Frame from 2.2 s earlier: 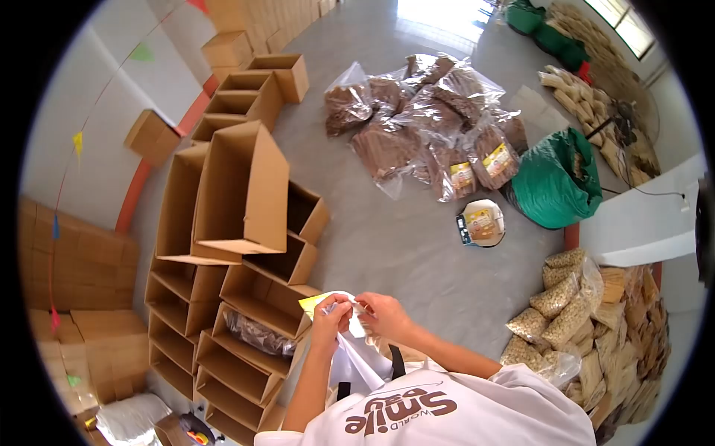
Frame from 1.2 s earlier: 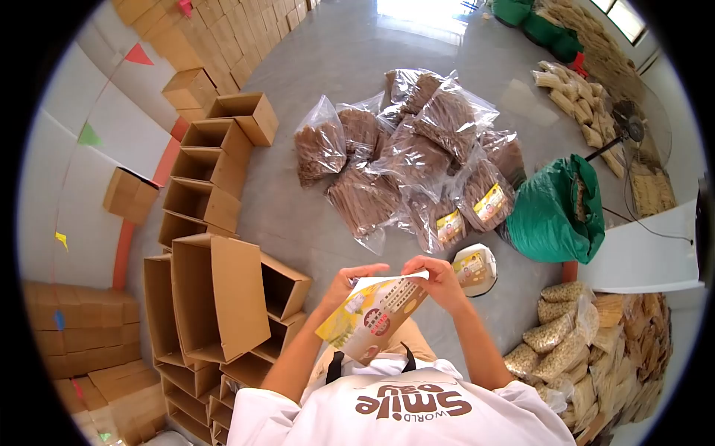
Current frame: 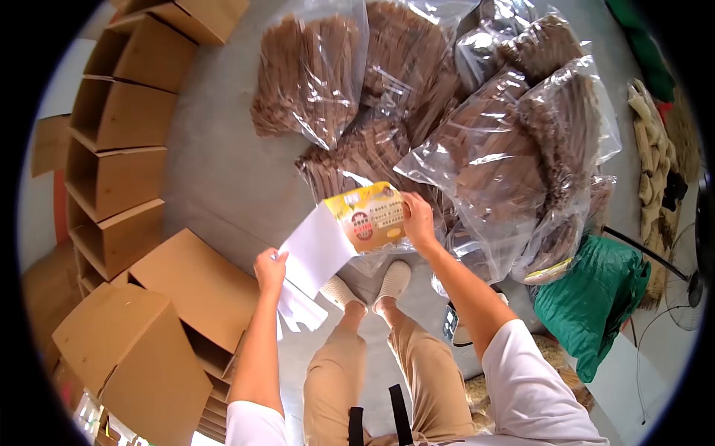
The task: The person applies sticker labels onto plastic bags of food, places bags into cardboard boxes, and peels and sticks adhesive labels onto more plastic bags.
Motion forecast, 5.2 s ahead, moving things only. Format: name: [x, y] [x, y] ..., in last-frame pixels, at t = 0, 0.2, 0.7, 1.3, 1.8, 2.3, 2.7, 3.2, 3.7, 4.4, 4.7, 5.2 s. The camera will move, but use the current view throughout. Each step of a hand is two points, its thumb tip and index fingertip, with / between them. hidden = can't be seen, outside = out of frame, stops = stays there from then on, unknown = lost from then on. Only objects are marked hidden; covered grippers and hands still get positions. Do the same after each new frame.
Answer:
yellow printed sticker label: [369, 217] [370, 196] [368, 194] [372, 197] [372, 197] [358, 213] [316, 417] outside outside outside outside outside
bunch of white label backing papers: [307, 265] [312, 244] [289, 266] [332, 303] [357, 349] [311, 428] outside outside outside outside outside outside
clear plastic bag of brown noodles: [363, 178] [363, 178] [363, 178] [363, 178] [371, 191] [340, 246] [353, 389] outside outside outside outside [191, 424]
left hand: [286, 253]/[277, 255] [292, 231]/[283, 232] [272, 259]/[263, 259] [291, 291]/[293, 298] [322, 331]/[311, 344] [257, 414]/[254, 419] outside outside outside outside outside outside
right hand: [404, 205]/[400, 193] [403, 187]/[398, 176] [375, 193]/[385, 165] [355, 258]/[346, 245] [422, 251]/[427, 238] [392, 299]/[392, 303] outside outside outside outside outside outside

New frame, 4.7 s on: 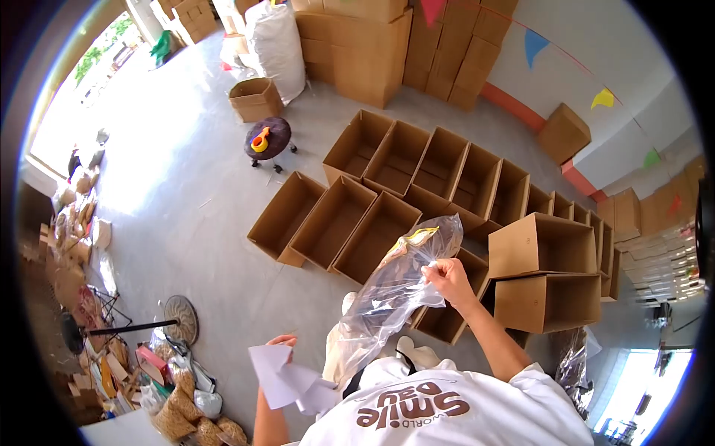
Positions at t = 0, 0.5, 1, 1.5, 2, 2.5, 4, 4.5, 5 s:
yellow printed sticker label: [411, 240] [393, 211] [365, 232] stops
bunch of white label backing papers: [290, 379] [248, 322] [278, 271] [434, 303] [496, 445] [543, 443] [539, 416] [525, 422] [520, 445]
clear plastic bag of brown noodles: [393, 290] [386, 241] [384, 234] stops
left hand: [296, 340]/[296, 340] [255, 288]/[259, 286] [296, 226]/[295, 227] [428, 269]/[435, 269] [501, 436]/[499, 427] outside [537, 417]/[543, 414] [524, 423]/[525, 420] [524, 445]/[521, 444]
right hand: [425, 270]/[429, 282] [400, 229]/[405, 232] [353, 271]/[360, 247] [419, 363]/[453, 344] [493, 445]/[498, 444] outside/[535, 445] outside outside outside

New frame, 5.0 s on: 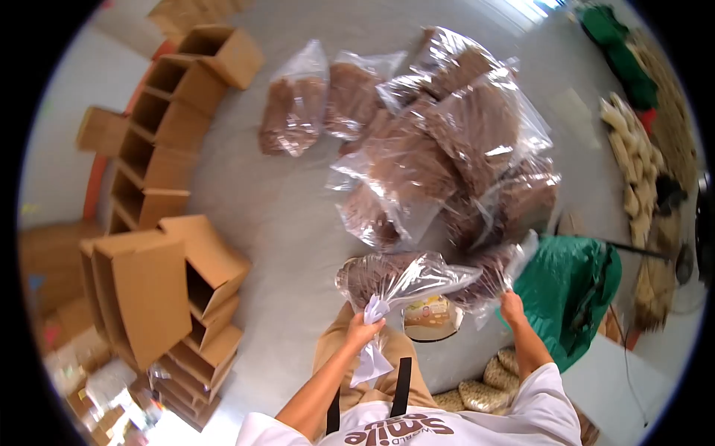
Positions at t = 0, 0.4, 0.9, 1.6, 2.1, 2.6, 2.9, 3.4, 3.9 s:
bunch of white label backing papers: [372, 334] [299, 418] outside outside outside outside outside outside outside
clear plastic bag of brown noodles: [489, 277] [445, 304] [324, 377] [195, 444] [166, 434] [146, 409] [154, 396] [157, 394] [175, 393]
clear plastic bag of brown noodles: [397, 279] [291, 340] [275, 424] outside outside outside outside [181, 445] outside
left hand: [383, 319]/[380, 318] [301, 411]/[297, 403] outside outside outside outside outside outside outside
right hand: [503, 299]/[502, 302] [468, 346]/[470, 346] [328, 432]/[336, 429] outside outside [131, 432]/[133, 432] [139, 417]/[140, 419] [137, 414]/[138, 416] [180, 433]/[180, 424]

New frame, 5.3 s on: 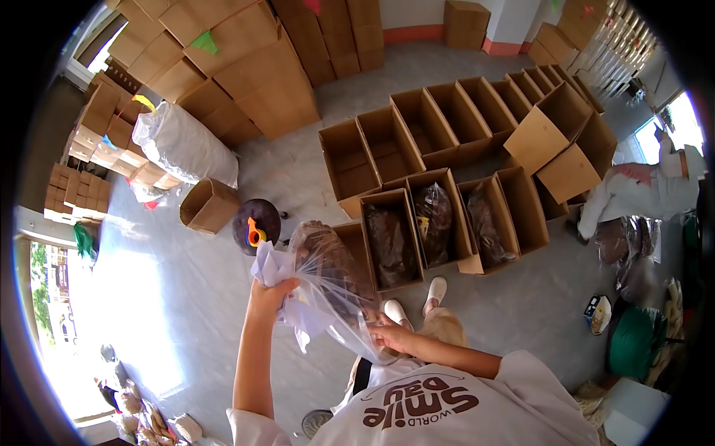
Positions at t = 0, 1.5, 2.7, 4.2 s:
bunch of white label backing papers: [285, 284] [431, 305] [622, 248] [534, 351]
clear plastic bag of brown noodles: [332, 284] hidden [350, 272] [350, 272]
left hand: [295, 284]/[287, 268] [436, 286]/[427, 272] [633, 250]/[630, 256] [525, 343]/[530, 346]
right hand: [366, 329]/[373, 312] [494, 351]/[505, 321] [610, 276]/[620, 261] [563, 154]/[560, 157]

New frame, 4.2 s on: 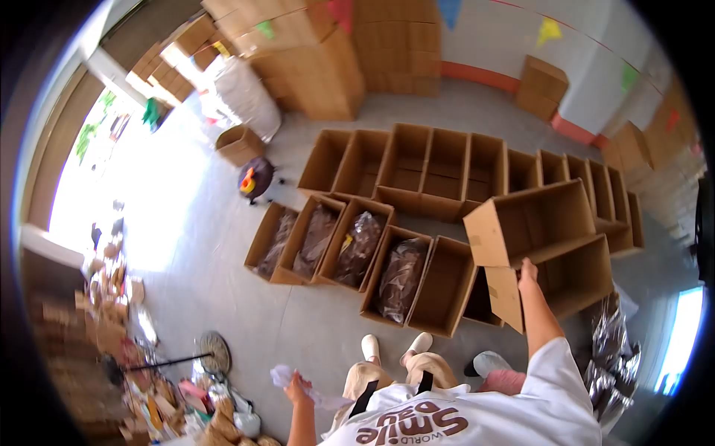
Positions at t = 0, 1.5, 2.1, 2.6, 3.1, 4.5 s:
bunch of white label backing papers: [296, 384] [285, 410] [262, 387] [268, 411] [258, 393] [377, 384]
open cardboard box: [550, 285] [253, 339] [261, 320] [258, 324] [258, 324] hidden
open cardboard box: [531, 224] [331, 313] [337, 315] [322, 318] stops
left hand: [295, 371]/[297, 376] [271, 403]/[271, 400] [255, 376]/[259, 373] [264, 402]/[266, 400] [256, 384]/[258, 380] [395, 377]/[394, 371]
right hand: [523, 257]/[520, 259] [268, 360]/[282, 362] [256, 358]/[272, 354] [313, 369]/[321, 357] [389, 369]/[395, 366] outside

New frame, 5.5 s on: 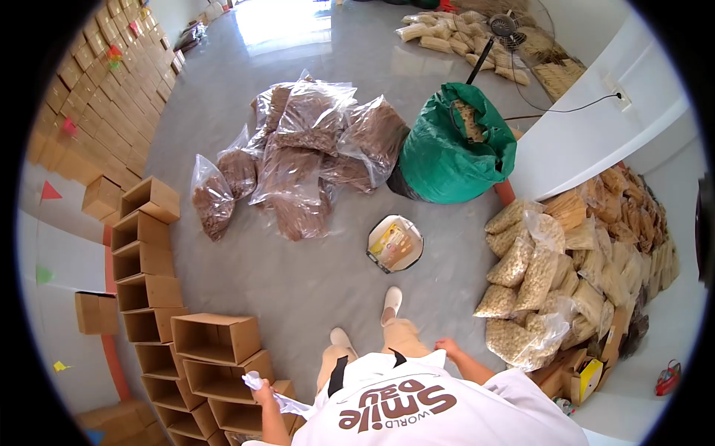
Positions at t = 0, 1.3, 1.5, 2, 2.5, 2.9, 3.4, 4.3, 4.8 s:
bunch of white label backing papers: [270, 394] [292, 311] [295, 319] [297, 330] [336, 304] [350, 295] [358, 303] [306, 228] [313, 206]
left hand: [266, 381]/[259, 378] [290, 297]/[289, 297] [292, 305]/[290, 305] [293, 318]/[291, 318] [346, 300]/[342, 300] [363, 290]/[358, 292] [369, 302]/[368, 302] [300, 219]/[302, 222] [315, 198]/[314, 199]
right hand: [434, 345]/[432, 344] [417, 255]/[417, 255] [392, 245]/[390, 245] [378, 255]/[381, 256] [409, 255]/[410, 254] [411, 241]/[406, 246] [376, 239]/[374, 242] [315, 193]/[318, 197] [324, 195]/[328, 199]

